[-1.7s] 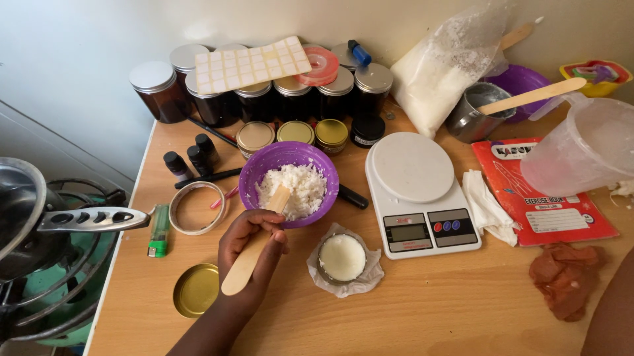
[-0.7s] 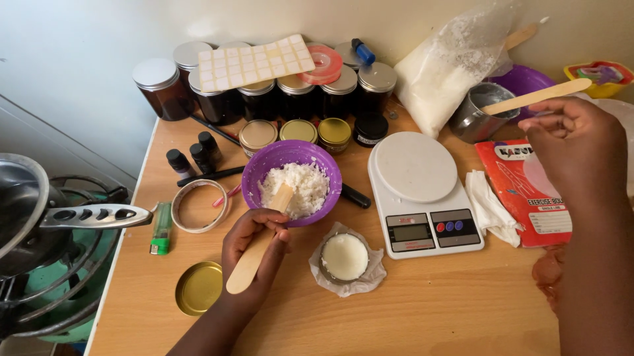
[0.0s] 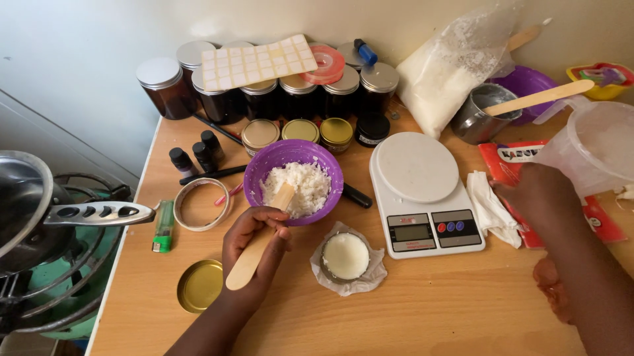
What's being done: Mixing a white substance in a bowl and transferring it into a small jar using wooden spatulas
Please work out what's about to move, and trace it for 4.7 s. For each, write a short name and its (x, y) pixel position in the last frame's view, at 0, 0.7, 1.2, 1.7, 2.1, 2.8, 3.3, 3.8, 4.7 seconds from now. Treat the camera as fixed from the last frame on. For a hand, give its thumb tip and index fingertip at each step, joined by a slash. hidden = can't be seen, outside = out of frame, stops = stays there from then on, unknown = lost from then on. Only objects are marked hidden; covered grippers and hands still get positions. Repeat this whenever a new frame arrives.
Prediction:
white digital kitchen scale: (424, 195) (424, 195) (424, 195) (424, 195) (423, 193) (424, 193) (434, 196) (442, 196) (467, 200)
white cloth: (492, 209) (492, 209) (492, 209) (492, 209) (492, 209) (492, 209) (492, 209) (492, 209) (530, 218)
right hand: (492, 183)/(521, 189) (506, 177)/(518, 191) (476, 189)/(464, 184) (398, 171)/(407, 157) (384, 191)/(388, 155) (372, 193)/(389, 148) (379, 195)/(396, 140) (395, 191)/(394, 132) (406, 173)/(423, 134)

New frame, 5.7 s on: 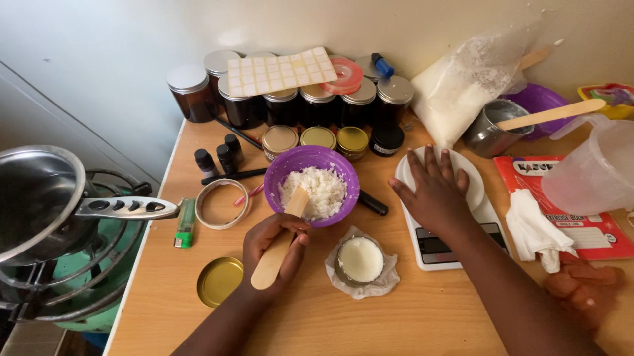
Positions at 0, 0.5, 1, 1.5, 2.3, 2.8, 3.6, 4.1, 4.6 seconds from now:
left hand: (304, 234)/(309, 230) (305, 233)/(309, 229) (304, 229)/(306, 226) (303, 228)/(307, 225) (300, 230)/(304, 227) (300, 231)/(304, 227) (298, 229)/(301, 225) (299, 231)/(303, 225) (307, 234)/(299, 219)
right hand: (391, 179)/(410, 150) (495, 89)/(527, 63) (543, 54)/(543, 47) (523, 52)/(527, 56) (533, 43)/(533, 43) (564, 26)/(554, 46) unknown

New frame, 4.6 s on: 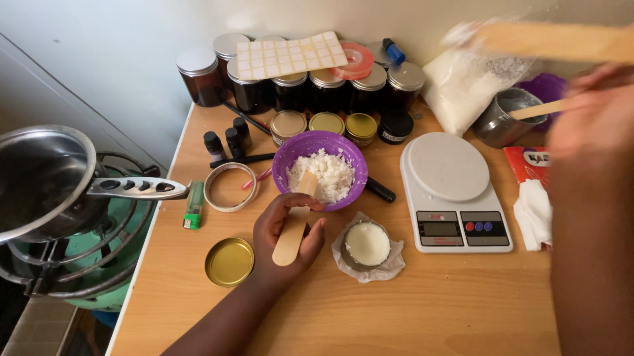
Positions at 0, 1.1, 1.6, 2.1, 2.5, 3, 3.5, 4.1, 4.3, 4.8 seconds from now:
wooden spatula: (295, 219) (294, 224) (300, 222) (288, 219) (281, 218) (282, 215) (291, 228) (304, 233) (302, 230) (294, 219)
wooden spatula: (560, 42) (359, 181) (361, 177) (352, 180) (342, 189) (362, 185) (362, 173) (349, 181) (352, 183) (374, 187)
left hand: (323, 217)/(315, 201) (308, 238)/(306, 250) (321, 229)/(315, 208) (309, 220)/(308, 231) (294, 216)/(305, 230) (290, 224)/(300, 240) (306, 232)/(296, 248) (325, 234)/(307, 252) (327, 223)/(313, 246) (307, 224)/(297, 237)
right hand: (632, 53)/(625, 46) (375, 202)/(382, 174) (378, 199)/(375, 178) (383, 208)/(364, 184) (389, 229)/(361, 195) (398, 211)/(373, 185) (396, 191)/(388, 173) (375, 196)/(364, 181) (377, 199)/(363, 188) (405, 196)/(387, 188)

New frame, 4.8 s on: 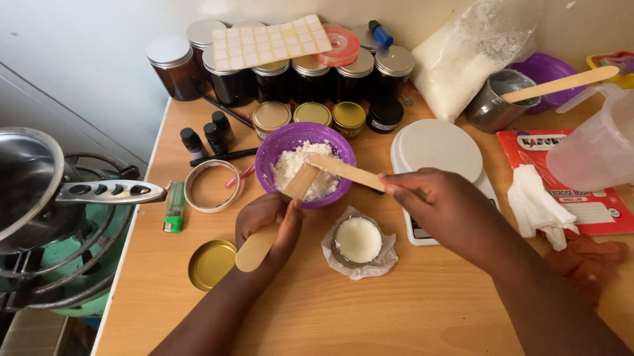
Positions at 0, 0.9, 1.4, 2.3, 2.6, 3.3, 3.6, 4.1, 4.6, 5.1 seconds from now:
wooden spatula: (279, 216) (290, 232) (277, 218) (283, 205) (279, 210) (264, 205) (264, 207) (272, 210) (269, 206) (252, 188)
wooden spatula: (363, 178) (339, 175) (362, 170) (371, 151) (367, 175) (355, 170) (353, 168) (356, 168) (362, 164) (318, 181)
left hand: (293, 220)/(284, 234) (312, 218)/(289, 246) (292, 201)/(278, 238) (300, 223)/(306, 198) (301, 219)/(292, 234) (245, 208)/(275, 226) (251, 205)/(276, 230) (268, 212)/(282, 240) (241, 228)/(285, 207) (185, 203)/(256, 174)
right hand: (395, 186)/(376, 178) (396, 200)/(358, 177) (434, 190)/(389, 168) (431, 175)/(406, 154) (413, 188)/(393, 173) (415, 194)/(380, 174) (412, 197)/(378, 171) (415, 199)/(383, 171) (415, 197)/(386, 171) (375, 237)/(350, 193)

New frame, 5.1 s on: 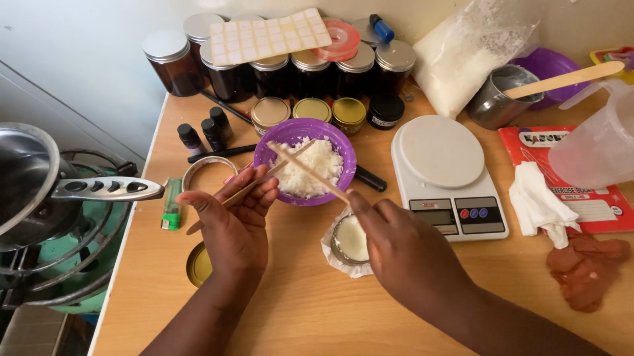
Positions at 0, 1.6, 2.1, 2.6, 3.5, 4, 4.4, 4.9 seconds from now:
wooden spatula: (252, 186) (270, 209) (272, 210) (280, 209) (472, 184) (466, 196) (463, 201) (436, 202)
wooden spatula: (319, 179) (355, 167) stops
left hand: (183, 201)/(255, 172) (283, 213)/(283, 236) (284, 215)/(284, 238) (304, 218)/(297, 209) (367, 276)/(326, 214) (361, 267)/(332, 203) (367, 270)/(333, 205) (368, 271)/(335, 209)

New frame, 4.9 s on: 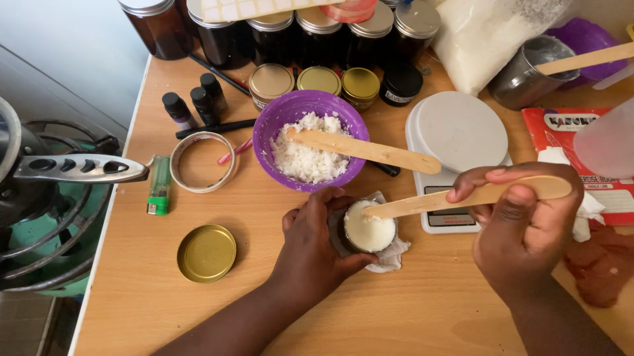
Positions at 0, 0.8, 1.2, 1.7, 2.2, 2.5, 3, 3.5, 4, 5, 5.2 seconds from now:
wooden spatula: (468, 198) (504, 179) (480, 187) (490, 200) (494, 201) (472, 207) (503, 200) (497, 215) (490, 205) (448, 185) (439, 183)
left hand: (376, 265)/(342, 197) (368, 264)/(346, 196) (369, 263)/(347, 198) (370, 262)/(342, 205) (366, 257)/(342, 201) (369, 255)/(333, 198) stops
right hand: (519, 186)/(507, 177) (583, 154)/(560, 148) (555, 156)/(540, 153) (563, 194)/(546, 182) (576, 194)/(553, 182) (538, 211)/(521, 198) (587, 189)/(558, 181) (554, 226)/(544, 201) (546, 208)/(533, 191) (493, 153)/(479, 157) (490, 147)/(474, 152)

